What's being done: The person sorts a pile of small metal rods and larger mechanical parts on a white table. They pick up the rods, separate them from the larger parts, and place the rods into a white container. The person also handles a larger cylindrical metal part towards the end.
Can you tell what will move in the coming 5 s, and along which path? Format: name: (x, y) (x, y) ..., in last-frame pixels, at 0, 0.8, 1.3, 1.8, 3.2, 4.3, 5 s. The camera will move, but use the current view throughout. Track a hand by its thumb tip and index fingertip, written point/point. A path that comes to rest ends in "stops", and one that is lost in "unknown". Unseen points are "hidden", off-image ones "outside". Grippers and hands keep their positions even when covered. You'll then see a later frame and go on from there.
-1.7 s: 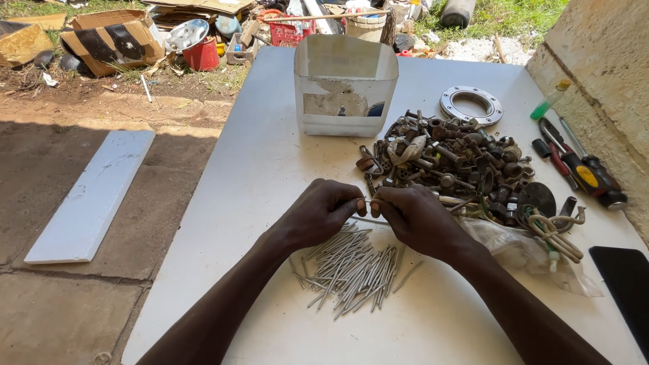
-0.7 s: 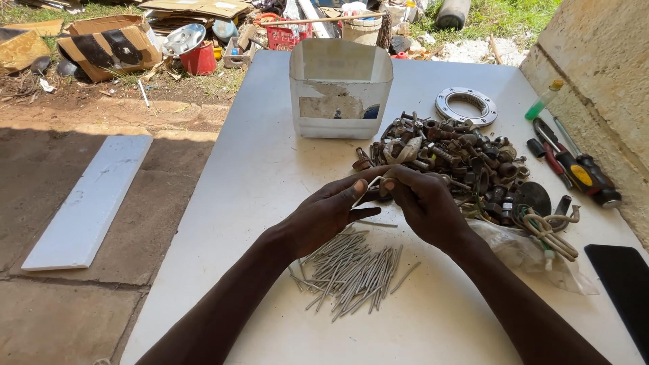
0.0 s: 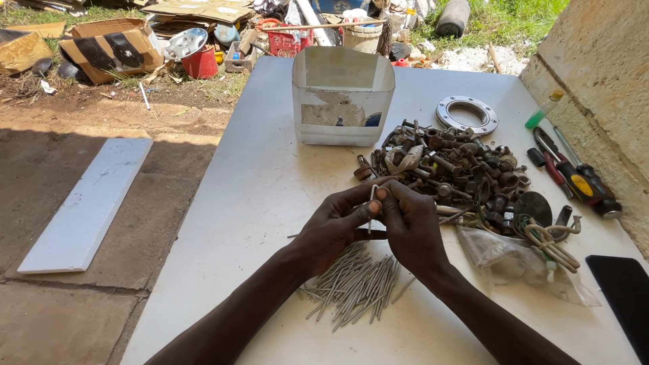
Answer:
thin bent metal rod: (372, 197) (378, 189) (360, 199) (370, 189) (368, 197) (374, 205) (367, 217)
left hand: (385, 201)/(395, 177) (370, 203)/(386, 191) (345, 199)/(352, 205) (351, 204)/(356, 203) (352, 204)/(351, 212) (361, 200)/(356, 210) (376, 219)/(370, 212)
right hand: (385, 186)/(373, 208) (386, 180)/(375, 207) (376, 200)/(365, 223) (383, 186)/(378, 208) (377, 196)/(376, 217) (391, 203)/(384, 238) (382, 207)/(368, 224)

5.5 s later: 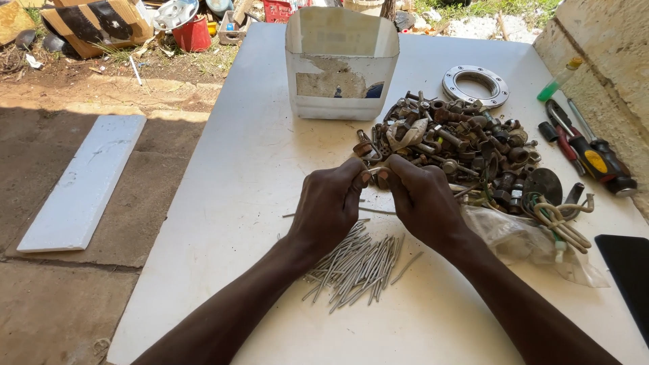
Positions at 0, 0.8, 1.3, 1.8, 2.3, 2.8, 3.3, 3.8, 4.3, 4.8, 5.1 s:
thin bent metal rod: (374, 169) (373, 160) (345, 155) hidden hidden hidden hidden hidden hidden hidden hidden
handful of thin metal rods: hidden hidden (410, 182) (412, 185) (415, 180) (393, 187) (387, 190) (400, 196) (407, 186) (414, 174) (401, 183)
left hand: (368, 173)/(370, 186) (362, 164)/(374, 180) (349, 157)/(357, 147) (363, 173)/(368, 143) (331, 195)/(341, 193) (346, 197)/(335, 202) (341, 185)/(349, 186) (347, 198)/(354, 192) (342, 201)/(353, 197) (345, 178)/(348, 181) (338, 162)/(346, 153)
right hand: (382, 171)/(380, 183) (387, 164)/(373, 186) (402, 152)/(387, 158) (397, 149)/(397, 170) (401, 150)/(387, 166) (365, 185)/(362, 185) (370, 192)/(367, 193) (382, 202)/(378, 197) (383, 211)/(375, 196) (409, 161)/(409, 172) (399, 155)/(382, 176)

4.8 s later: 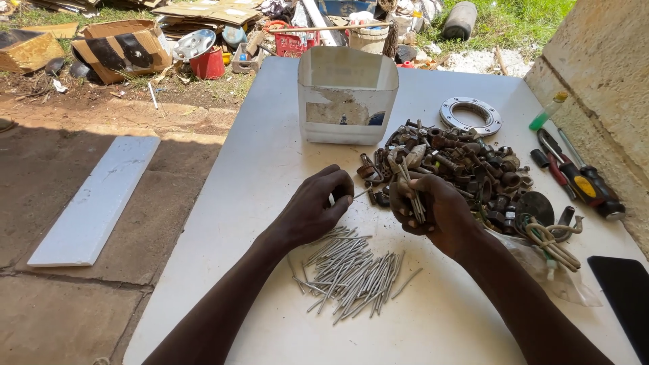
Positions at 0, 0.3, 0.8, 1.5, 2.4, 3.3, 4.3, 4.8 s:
handful of thin metal rods: (413, 195) (400, 203) (413, 200) (408, 222) (407, 209) (395, 211) (393, 213) (396, 209)
handful of thin metal rods: hidden hidden hidden hidden hidden hidden (343, 213) (331, 184)
left hand: (349, 198)/(351, 200) (343, 182)/(351, 174) (348, 184)/(363, 179) (339, 184)/(355, 177) (328, 207)/(335, 189) (319, 223)/(323, 220) (322, 215)/(333, 212) (324, 192)/(330, 195)
right hand: (408, 183)/(408, 193) (398, 177)/(383, 196) (406, 175)/(411, 210) (388, 195)/(378, 214) (399, 170)/(393, 193) (382, 182)/(370, 206) (380, 184)/(369, 208) (386, 178)/(373, 204)

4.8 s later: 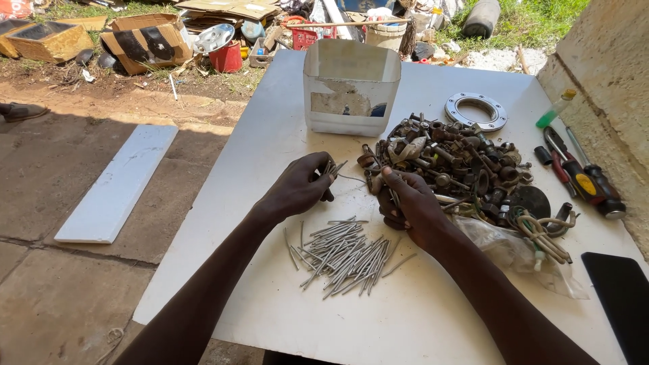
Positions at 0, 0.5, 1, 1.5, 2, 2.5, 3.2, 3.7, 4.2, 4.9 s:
handful of thin metal rods: (393, 197) (393, 197) (391, 198) (388, 195) (388, 192) (391, 202) hidden hidden (413, 180) (406, 181)
handful of thin metal rods: (333, 170) (321, 173) (308, 175) (323, 187) (315, 168) (325, 174) (318, 163) hidden hidden (334, 205)
left hand: (326, 178)/(331, 182) (340, 150)/(336, 179) (318, 154)/(336, 174) (328, 161)/(354, 184) (319, 165)/(342, 158) (327, 149)/(348, 164) (337, 158)/(341, 167) (325, 148)/(336, 167) (317, 159)/(335, 163) (347, 211)/(346, 213)
right hand: (385, 167)/(371, 191) (383, 167)/(368, 191) (381, 169)/(367, 194) (380, 170)/(372, 203) (382, 170)/(378, 205) (384, 178)/(377, 212) (365, 189)/(371, 215) (360, 205)/(352, 196) (413, 163)/(403, 163) (379, 173)/(369, 188)

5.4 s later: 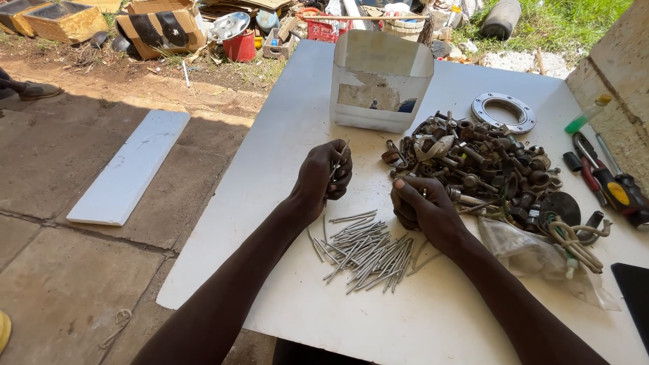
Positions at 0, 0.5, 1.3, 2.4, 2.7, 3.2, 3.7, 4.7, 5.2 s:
handful of thin metal rods: (422, 194) (445, 189) hidden (429, 191) (425, 191) (377, 213) (421, 199) (403, 210) (431, 200)
handful of thin metal rods: (337, 165) (332, 162) (358, 201) (322, 166) (324, 168) (317, 193) (345, 199) (319, 197) (352, 193)
left hand: (344, 159)/(344, 160) (342, 138)/(352, 162) (357, 217)/(357, 213) (323, 137)/(325, 157) (328, 139)/(337, 149) (338, 140)/(346, 149) (351, 213)/(360, 214) (342, 144)/(348, 158) (366, 210)/(374, 209)
right hand: (398, 179)/(391, 207) (439, 154)/(447, 193) (395, 183)/(411, 214) (399, 179)/(413, 210) (394, 185)/(395, 205) (364, 218)/(365, 208) (404, 172)/(399, 185) (376, 211)/(373, 212) (413, 180)/(404, 186)

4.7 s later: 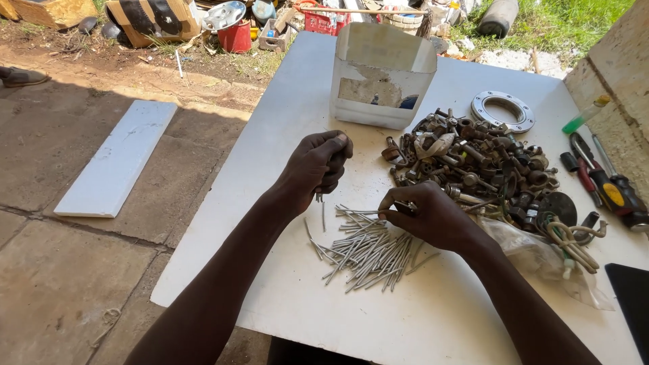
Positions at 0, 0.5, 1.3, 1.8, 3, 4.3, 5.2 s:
handful of thin metal rods: (406, 207) (434, 198) (417, 199) (372, 213) (419, 190) hidden hidden
handful of thin metal rods: (320, 193) (354, 189) (342, 155) (326, 156) (346, 180) hidden hidden
pile of thin metal rods: (368, 252) (368, 252) (368, 252) (368, 252) (368, 252) (368, 252) (374, 240)
left hand: (345, 139)/(351, 154) (368, 207)/(376, 206) (359, 165)/(361, 164) (327, 133)/(325, 136) (356, 141)/(361, 162) (357, 115)/(359, 104) (349, 233)/(357, 200)
right hand: (378, 207)/(375, 209) (417, 178)/(407, 183) (380, 205)/(373, 198) (376, 222)/(368, 201) (410, 161)/(393, 175) (412, 255)/(388, 205) (421, 236)/(415, 213)

